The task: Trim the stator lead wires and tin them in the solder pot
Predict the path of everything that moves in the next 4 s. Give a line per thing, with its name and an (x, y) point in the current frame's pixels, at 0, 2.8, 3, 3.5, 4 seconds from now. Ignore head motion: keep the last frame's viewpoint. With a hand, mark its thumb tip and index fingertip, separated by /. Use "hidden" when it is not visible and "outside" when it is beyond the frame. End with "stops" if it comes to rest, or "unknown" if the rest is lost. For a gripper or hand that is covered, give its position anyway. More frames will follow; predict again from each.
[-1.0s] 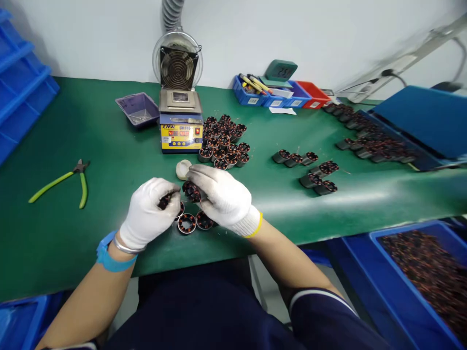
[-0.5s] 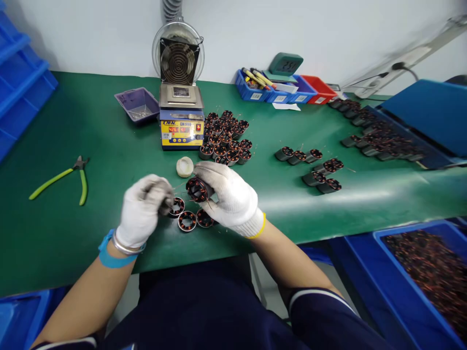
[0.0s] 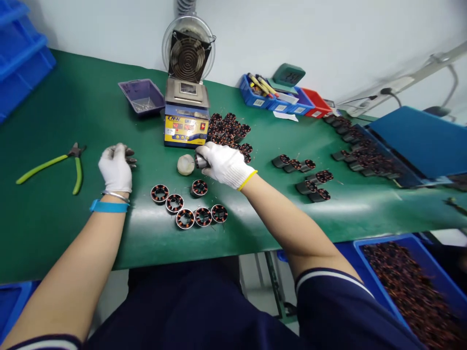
copper-wound stator: (202, 160) (237, 114) (229, 185) (212, 196) (212, 196)
copper-wound stator: hidden hidden (223, 163) (222, 162) (163, 172)
left hand: (120, 143)/(124, 148) (149, 151)/(147, 150) (148, 152)/(146, 149) (147, 151)/(146, 148) (160, 167)/(170, 163)
right hand: (204, 169)/(198, 152) (233, 112)/(229, 108) (226, 192)/(228, 175) (221, 170)/(222, 164) (180, 177)/(178, 168)

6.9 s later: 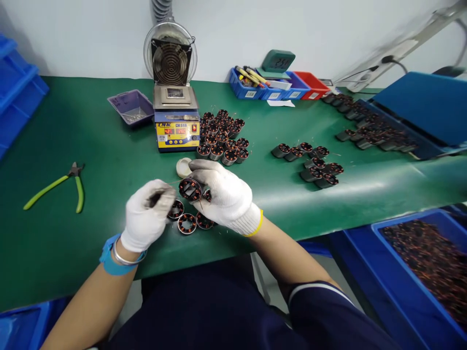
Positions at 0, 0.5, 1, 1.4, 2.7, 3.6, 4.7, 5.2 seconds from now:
copper-wound stator: (191, 190) (199, 180) (197, 167) (196, 164) (171, 68) (230, 134) hidden hidden
copper-wound stator: hidden hidden hidden hidden hidden hidden (172, 179) (168, 189)
left hand: (169, 186)/(166, 192) (148, 179)/(149, 176) (139, 162)/(141, 165) (140, 162)/(141, 164) (150, 162)/(151, 164) (151, 164)/(151, 164) (150, 169)/(167, 164) (154, 176)/(168, 173)
right hand: (191, 190)/(186, 177) (205, 188)/(193, 166) (200, 177)/(197, 164) (196, 174)/(198, 162) (174, 85)/(175, 71) (221, 143)/(219, 133) (178, 196)/(176, 182) (167, 172)/(166, 162)

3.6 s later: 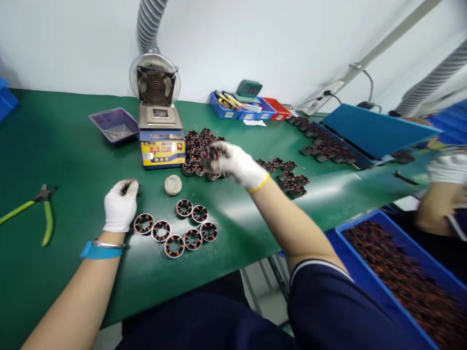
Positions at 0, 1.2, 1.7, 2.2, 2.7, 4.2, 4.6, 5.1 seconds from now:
copper-wound stator: (213, 155) hidden hidden hidden hidden hidden hidden (215, 216)
copper-wound stator: hidden (159, 203) (154, 215) (149, 227) (159, 222) (180, 226) (183, 224) (192, 175)
left hand: (136, 183)/(136, 183) (136, 195)/(154, 186) (140, 203)/(154, 196) unknown
right hand: (206, 163)/(203, 153) (165, 220)/(163, 206) (154, 198)/(152, 187) (150, 204)/(151, 208) (162, 199)/(162, 206) (181, 234)/(170, 208) (183, 236)/(174, 207) (193, 190)/(187, 170)

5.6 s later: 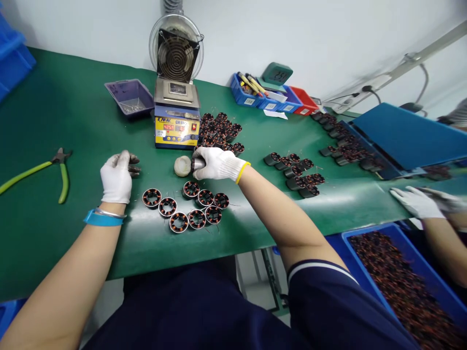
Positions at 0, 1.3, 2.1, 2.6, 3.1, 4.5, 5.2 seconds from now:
copper-wound stator: (198, 163) (189, 52) (180, 52) (169, 162) (242, 176) hidden hidden
bunch of copper-wound stators: (187, 208) (187, 208) (187, 208) (187, 208) (187, 208) (198, 208) (196, 212)
left hand: (128, 149)/(132, 158) (137, 153)/(136, 152) (141, 152)/(140, 152) (159, 164)/(155, 167) (162, 182)/(152, 165) (195, 230)/(194, 185) (189, 241)/(198, 195)
right hand: (196, 176)/(194, 161) (194, 52)/(196, 47) (175, 58)/(185, 65) (164, 179)/(168, 150) (228, 182)/(239, 165) (208, 233)/(204, 193) (212, 234)/(201, 209)

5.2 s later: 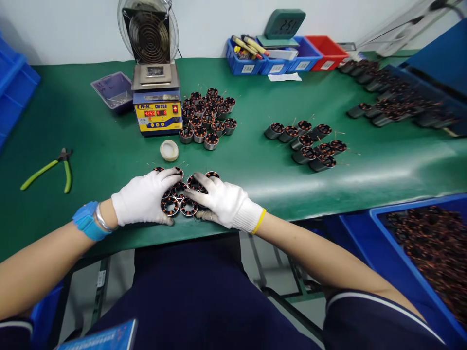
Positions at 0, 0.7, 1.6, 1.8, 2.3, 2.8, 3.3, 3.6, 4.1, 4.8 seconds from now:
bunch of copper-wound stators: (182, 193) (182, 193) (180, 193) (181, 190) (171, 187) (46, 237) outside outside outside outside
left hand: (173, 219)/(181, 177) (170, 217)/(177, 195) (183, 211)/(177, 192) (187, 207)/(178, 190) (178, 205)/(176, 188) (40, 280)/(31, 258) outside outside outside outside
right hand: (195, 213)/(184, 190) (201, 214)/(190, 206) (188, 207)/(191, 198) (187, 206)/(191, 197) unknown

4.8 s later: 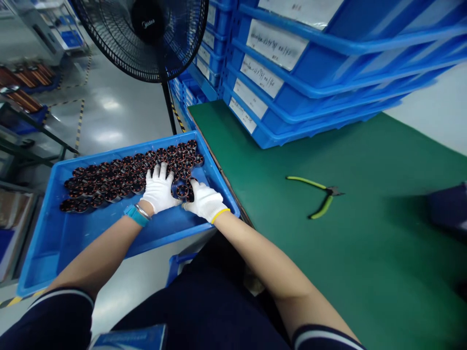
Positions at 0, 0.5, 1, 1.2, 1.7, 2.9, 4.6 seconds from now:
bunch of copper-wound stators: (182, 190) (185, 187) (174, 192) (173, 192) (183, 198) (179, 185) hidden
left hand: (180, 200)/(171, 172) (182, 205)/(179, 190) (173, 203)/(161, 195) (170, 207)/(160, 191) (181, 203)/(179, 199) (182, 207)/(171, 205) outside
right hand: (183, 206)/(192, 182) (192, 198)/(197, 177) (188, 197)/(185, 187) (187, 198)/(182, 189) (192, 199)/(195, 197) (190, 206)/(195, 194) unknown

